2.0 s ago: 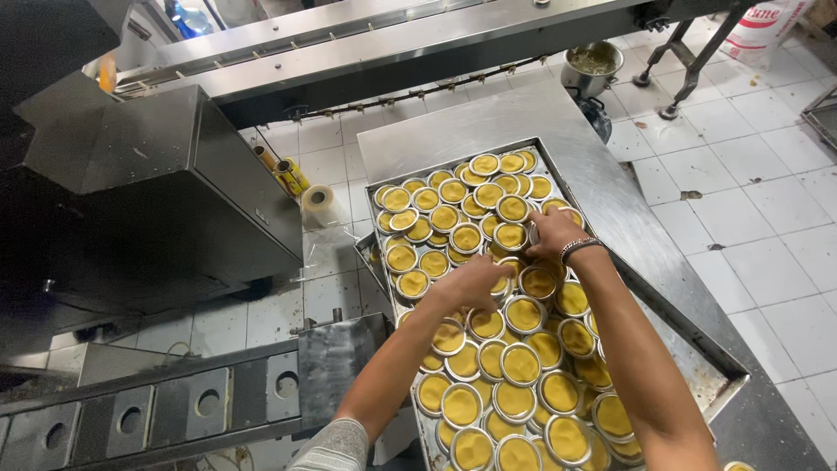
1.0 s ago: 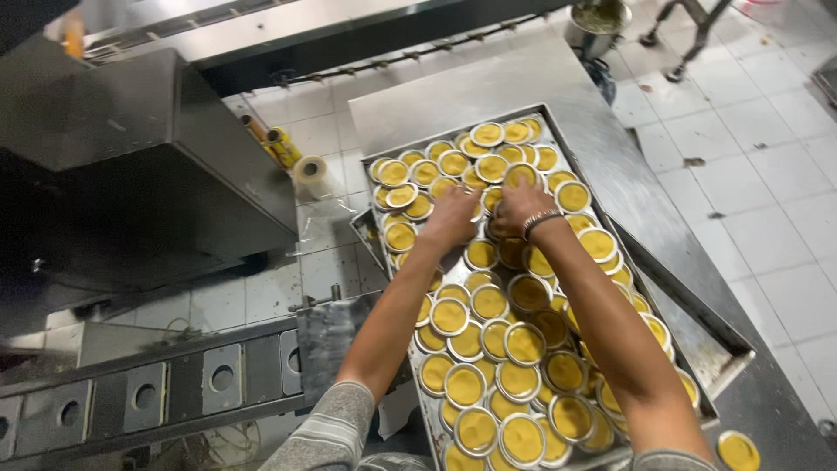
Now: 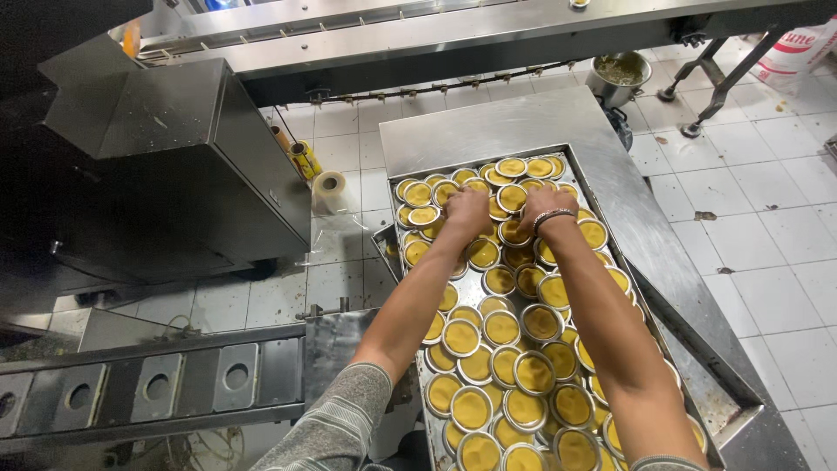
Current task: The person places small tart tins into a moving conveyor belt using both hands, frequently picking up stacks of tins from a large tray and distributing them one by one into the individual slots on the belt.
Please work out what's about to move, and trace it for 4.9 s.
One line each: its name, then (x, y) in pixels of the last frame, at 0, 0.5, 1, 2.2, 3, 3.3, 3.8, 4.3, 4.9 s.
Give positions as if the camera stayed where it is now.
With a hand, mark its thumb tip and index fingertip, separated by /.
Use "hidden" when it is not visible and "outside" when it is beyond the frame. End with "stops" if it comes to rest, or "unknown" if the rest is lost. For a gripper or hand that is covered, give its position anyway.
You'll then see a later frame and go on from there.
stack of tart tins: (468, 207) (446, 195) (454, 207) (246, 265) (60, 405) (92, 394) (9, 407) (24, 392) (102, 388)
stack of tart tins: (526, 218) (532, 209) (562, 196) (418, 156) (85, 337) (166, 378) (151, 384) (169, 380) (192, 380)
left hand: (492, 241)/(477, 207) (482, 226)/(467, 197) (475, 231)/(473, 215) (211, 269)/(253, 233) (83, 416)/(67, 390) (102, 407)/(96, 382) (17, 399)/(16, 401) outside/(40, 371) (108, 414)/(107, 377)
right hand: (521, 236)/(535, 203) (516, 233)/(540, 204) (576, 176)/(560, 176) (444, 132)/(404, 121) (67, 344)/(78, 324) (162, 403)/(164, 367) (152, 405)/(145, 387) (168, 365)/(174, 364) (168, 401)/(198, 369)

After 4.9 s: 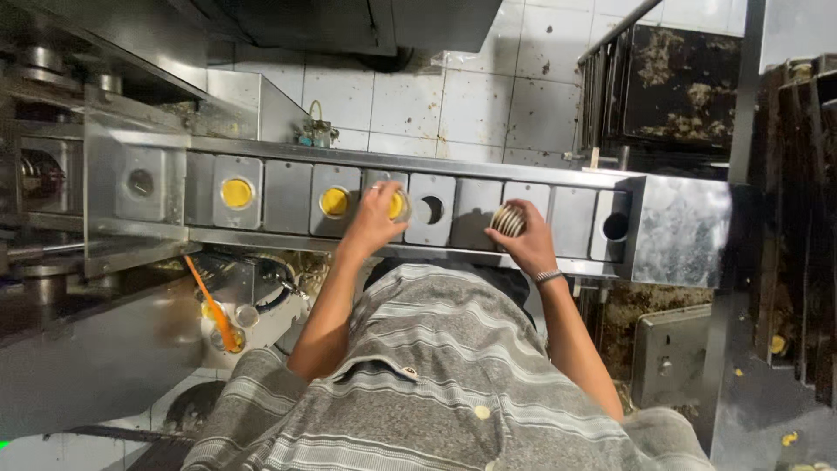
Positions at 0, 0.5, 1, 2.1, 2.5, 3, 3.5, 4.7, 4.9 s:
stack of tart tins: (394, 205) (393, 209) (335, 203) (457, 210) (400, 197) (415, 196) (446, 202) (438, 209) (421, 208)
stack of tart tins: (509, 221) (482, 215) (499, 215) (573, 226) (593, 252) (580, 247) (574, 247) (530, 221) (523, 217)
left hand: (402, 235)/(402, 195) (397, 232)/(399, 198) (364, 222)/(337, 196) (454, 236)/(471, 202) (396, 183)/(400, 169) (403, 177)/(431, 184) (439, 192)/(460, 187) (434, 235)/(443, 200) (421, 232)/(427, 199)
right hand: (484, 238)/(507, 208) (480, 234)/(486, 204) (476, 221)/(487, 207) (549, 227)/(582, 210) (626, 246)/(596, 233) (610, 245)/(567, 230) (587, 254)/(584, 231) (510, 235)/(547, 210) (505, 235)/(537, 208)

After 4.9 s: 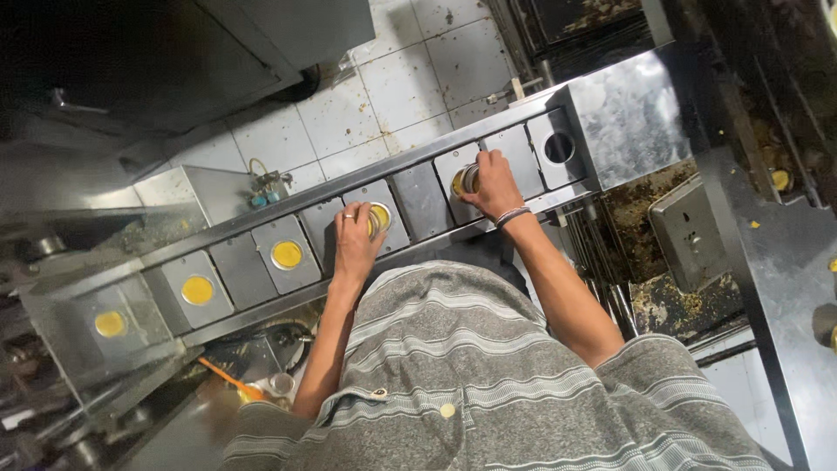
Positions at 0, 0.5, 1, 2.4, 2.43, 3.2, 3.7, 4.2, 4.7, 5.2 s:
stack of tart tins: (371, 220) (335, 236) (330, 211) (370, 212) (368, 211) (312, 242) (340, 231) (346, 282) (301, 241) (351, 234)
stack of tart tins: (469, 181) (504, 169) (552, 153) (465, 190) (462, 187) (412, 205) (440, 195) (485, 228) (472, 185) (439, 195)
left hand: (383, 241)/(371, 210) (353, 253)/(335, 226) (302, 195)/(337, 193) (399, 220)/(385, 192) (398, 222)/(385, 195) (339, 242)/(317, 225) (358, 209)/(345, 216) (367, 257)/(349, 244) (285, 233)/(301, 227) (377, 232)/(351, 221)
right hand: (462, 205)/(478, 166) (518, 149)/(506, 163) (568, 146)/(558, 142) (472, 218)/(463, 172) (471, 217)/(461, 172) (414, 228)/(408, 195) (420, 205)/(428, 194) (465, 230)/(480, 230) (479, 167)/(472, 176) (441, 220)/(423, 184)

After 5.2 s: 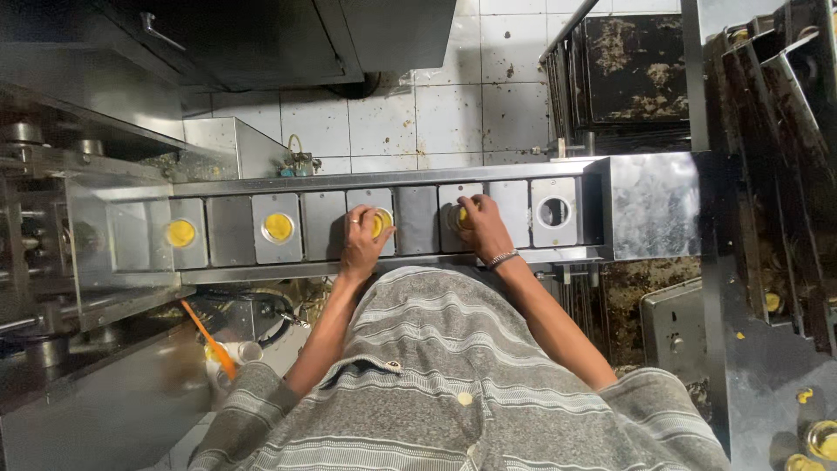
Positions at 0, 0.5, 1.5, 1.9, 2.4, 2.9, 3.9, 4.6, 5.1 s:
stack of tart tins: (375, 224) (327, 227) (437, 216) (413, 216) hidden hidden hidden hidden hidden
stack of tart tins: (466, 215) (471, 207) (542, 212) (503, 213) (550, 213) (522, 213) hidden hidden hidden
left hand: (399, 229)/(380, 211) (350, 226)/(325, 217) (458, 233)/(459, 196) (433, 236)/(428, 206) (403, 235)/(381, 199) (408, 224)/(385, 193) outside outside (818, 145)/outside
right hand: (460, 239)/(456, 200) (446, 222)/(471, 190) (517, 231)/(553, 203) (488, 234)/(510, 201) (526, 228)/(558, 199) (506, 230)/(529, 201) outside outside outside

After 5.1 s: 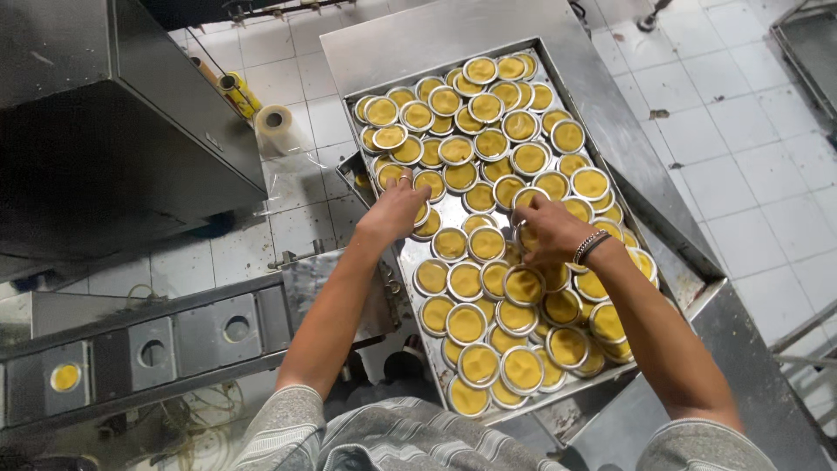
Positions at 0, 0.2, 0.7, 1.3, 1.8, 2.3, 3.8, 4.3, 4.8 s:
stack of tart tins: (413, 208) (413, 206) (431, 194) (432, 224) (470, 238) (478, 236) (414, 188) (431, 221) (427, 215)
stack of tart tins: (527, 235) (527, 231) (537, 223) (553, 199) (521, 202) (544, 189) (547, 170) (510, 192) (497, 182)
left hand: (406, 226)/(424, 203) (402, 230)/(426, 204) (445, 232)/(448, 179) (422, 248)/(447, 219) (466, 271)/(485, 231) (486, 268)/(491, 228) (398, 164)/(440, 169) (431, 253)/(450, 223) (425, 239)/(443, 210)
right hand: (527, 266)/(515, 226) (522, 268)/(517, 224) (525, 260)/(524, 212) (549, 230)/(537, 184) (528, 224)/(519, 185) (532, 217)/(535, 174) (526, 187)/(543, 167) (509, 222)/(504, 183) (496, 214)/(490, 178)

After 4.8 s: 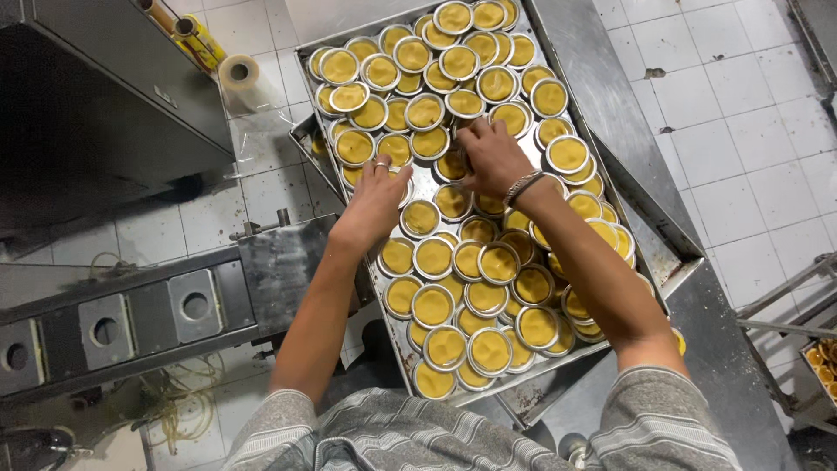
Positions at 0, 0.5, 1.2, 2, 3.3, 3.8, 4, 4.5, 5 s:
stack of tart tins: (391, 187) (402, 150) (420, 111) (332, 119) (328, 86) (341, 108) (367, 122) (386, 132) (391, 120)
stack of tart tins: (468, 150) (483, 143) (457, 114) (444, 90) (506, 38) (472, 47) (451, 54) (453, 60) (424, 129)
left hand: (389, 214)/(409, 182) (415, 189)/(416, 140) (442, 147)/(432, 101) (304, 123)/(337, 86) (353, 103)/(336, 71) (381, 127)/(371, 96) (403, 144)/(383, 112) (408, 164)/(415, 130) (399, 161)/(402, 118)
right hand: (467, 186)/(461, 146) (472, 183)/(478, 141) (451, 155)/(451, 100) (444, 133)/(433, 85) (539, 6)/(496, 8) (446, 83)/(456, 35) (450, 86)/(439, 40) (445, 78)/(446, 52) (434, 158)/(418, 127)

